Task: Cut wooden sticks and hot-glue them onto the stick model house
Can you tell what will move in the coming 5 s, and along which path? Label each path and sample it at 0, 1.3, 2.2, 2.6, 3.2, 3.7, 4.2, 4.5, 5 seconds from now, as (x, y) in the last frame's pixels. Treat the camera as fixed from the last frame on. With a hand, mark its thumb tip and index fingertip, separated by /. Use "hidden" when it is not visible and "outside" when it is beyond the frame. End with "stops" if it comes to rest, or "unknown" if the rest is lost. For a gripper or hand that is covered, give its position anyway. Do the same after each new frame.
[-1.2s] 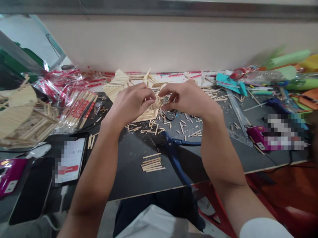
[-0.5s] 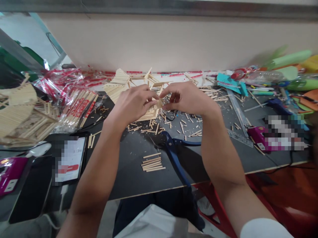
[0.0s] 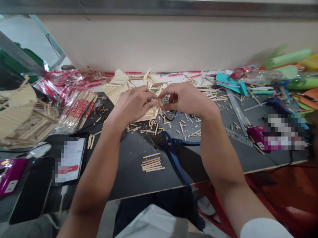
blue hot glue gun: hidden (191, 111) (184, 106) (188, 103) (192, 97) (191, 97) (188, 98) (183, 108) (184, 117)
short wooden stick: hidden hidden (146, 134) (149, 133) (149, 133) (147, 131) (146, 134) (143, 134) (154, 129)
left hand: (156, 102)/(157, 100) (159, 111)/(156, 107) (140, 134)/(141, 133) (148, 137)/(149, 132) (146, 134)/(147, 133) (145, 136)/(148, 128) (146, 134)/(142, 135) (146, 133)/(144, 127) (162, 127)/(159, 132)
right hand: (161, 108)/(159, 101) (177, 103)/(174, 96) (183, 110)/(191, 104) (187, 111)/(192, 104) (187, 107)/(195, 102) (187, 105)/(190, 102) (183, 108)/(189, 104) (180, 115)/(186, 111) (176, 111)/(173, 105)

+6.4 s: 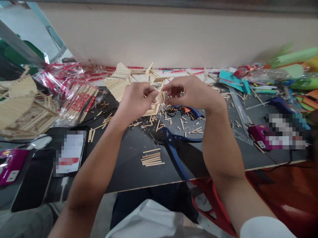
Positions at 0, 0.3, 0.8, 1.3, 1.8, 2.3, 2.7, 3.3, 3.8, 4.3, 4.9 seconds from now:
short wooden stick: (160, 89) (161, 94) (162, 94) (162, 96) (163, 97) stops
left hand: (159, 92)/(157, 97) (158, 94)/(158, 94) (160, 94)/(159, 94) (158, 93)/(158, 93) (170, 107)/(173, 114) (170, 101)/(170, 106) (170, 101)/(171, 107) (168, 103)/(169, 107) (165, 104)/(170, 106) (164, 104)/(169, 106) (165, 104)/(166, 107)
right hand: (164, 104)/(162, 94) (163, 102)/(159, 96) (164, 101)/(159, 97) (163, 107)/(159, 98) (164, 105)/(160, 95) (165, 109)/(161, 95) (159, 94)/(161, 94) stops

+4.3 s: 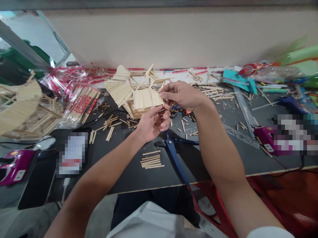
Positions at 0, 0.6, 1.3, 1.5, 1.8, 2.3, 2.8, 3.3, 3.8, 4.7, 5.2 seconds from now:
blue-handled cutter: (172, 145) (172, 145) (172, 145) (172, 145) (172, 145) (172, 145) (172, 145) (172, 145) (172, 148) (165, 138) (163, 139)
short wooden stick: (163, 100) (164, 100) (153, 124) (152, 125) (151, 128) (153, 125) (152, 132) (152, 120) (149, 120) (157, 125) (156, 126)
left hand: (163, 106)/(168, 109) (164, 106)/(165, 109) (157, 127)/(154, 134) (156, 127)/(152, 133) (152, 127)/(151, 134) (152, 124)/(154, 133) (153, 128)/(154, 129) (148, 122)/(149, 123) (147, 123)/(150, 122) (153, 130)/(154, 129) (153, 130)/(154, 129)
right hand: (157, 96)/(161, 96) (157, 97)/(160, 97) (152, 124)/(156, 127) (152, 124)/(156, 126) (150, 126)/(154, 127) (152, 124)/(155, 125) (151, 130)/(157, 135) (156, 125)/(158, 122) (171, 143)/(179, 129) (170, 146)/(166, 148) (169, 147)/(163, 143)

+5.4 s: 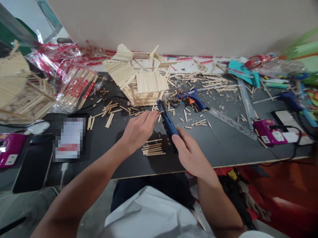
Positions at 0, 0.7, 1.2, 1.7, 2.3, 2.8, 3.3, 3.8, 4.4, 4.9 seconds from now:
blue hot glue gun: (191, 97) (191, 97) (191, 97) (191, 97) (191, 97) (191, 97) (194, 96) (189, 98) (219, 43) (195, 58)
blue-handled cutter: (168, 124) (168, 123) (168, 123) (167, 123) (166, 122) (171, 132) (170, 135) stops
short wooden stick: (160, 112) (160, 113) (160, 113) (159, 113) (159, 113) (151, 108) (139, 64) (137, 39) (138, 64) (141, 68)
left hand: (158, 117)/(158, 115) (157, 118)/(158, 116) (157, 117)/(159, 116) (156, 116)/(159, 116) (154, 115)/(158, 114) (151, 111)/(151, 106) (149, 71)/(151, 60) (147, 41)/(143, 42) (146, 67)/(144, 68) (151, 73)/(149, 72)
right hand: (172, 133)/(165, 131) (171, 136)/(165, 129) (171, 136)/(165, 128) (170, 133)/(163, 134) (169, 130)/(166, 140) (168, 141)/(180, 129) (192, 103)/(199, 98) (186, 105)/(193, 101) (202, 63)/(210, 62) (193, 74)/(192, 65)

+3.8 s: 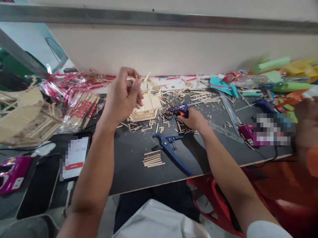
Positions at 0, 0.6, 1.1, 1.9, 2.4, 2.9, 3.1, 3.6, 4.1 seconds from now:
blue hot glue gun: (181, 111) (196, 73) (180, 83) (178, 84) (179, 82) (179, 81) (179, 81) (180, 80) (184, 105)
short wooden stick: (136, 79) (136, 90) (139, 94) (141, 95) (141, 95) (142, 95) (142, 95) (142, 95) (149, 99)
left hand: (143, 80)/(140, 80) (143, 92)/(142, 93) (147, 96)/(145, 95) (147, 97)/(146, 97) (147, 98)/(146, 96) (146, 97)/(146, 96) (147, 98)/(146, 97) (148, 98)/(146, 96) (152, 101)/(155, 101)
right hand: (180, 117)/(185, 113) (186, 86)/(192, 85) (181, 94)/(179, 87) (179, 94)/(178, 88) (179, 92)/(178, 85) (177, 92)/(176, 83) (178, 90)/(177, 83) (180, 91)/(180, 84) (182, 105)/(189, 105)

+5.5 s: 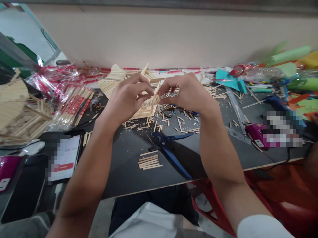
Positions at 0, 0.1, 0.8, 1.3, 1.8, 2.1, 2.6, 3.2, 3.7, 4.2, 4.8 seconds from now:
blue hot glue gun: hidden hidden hidden hidden hidden hidden (191, 109) (191, 109) (191, 109) (183, 105) (184, 104)
short wooden stick: (154, 95) (155, 95) (156, 97) (158, 99) (159, 99) (161, 97) (162, 98) (158, 98) stops
thin wooden stick: (149, 153) (149, 153) (149, 153) (149, 153) (149, 153) (149, 153) (149, 153) (149, 153) (149, 153) (150, 151) (143, 147)
left hand: (149, 95)/(155, 97) (149, 95)/(155, 97) (152, 98)/(154, 98) (153, 101)/(156, 101) (157, 101)/(157, 97) (160, 106)/(156, 96) (160, 113)/(157, 115) (127, 113)/(128, 119) (135, 141)/(139, 144) (148, 151)/(143, 152) (140, 147)/(136, 149)
right hand: (159, 103)/(159, 98) (159, 103)/(159, 98) (161, 105)/(159, 97) (160, 105)/(158, 99) (160, 104)/(158, 99) (163, 106)/(161, 97) (166, 105)/(164, 101) (185, 98)/(185, 94) (180, 108)/(177, 106) (182, 110)/(192, 105) (184, 107)/(189, 101)

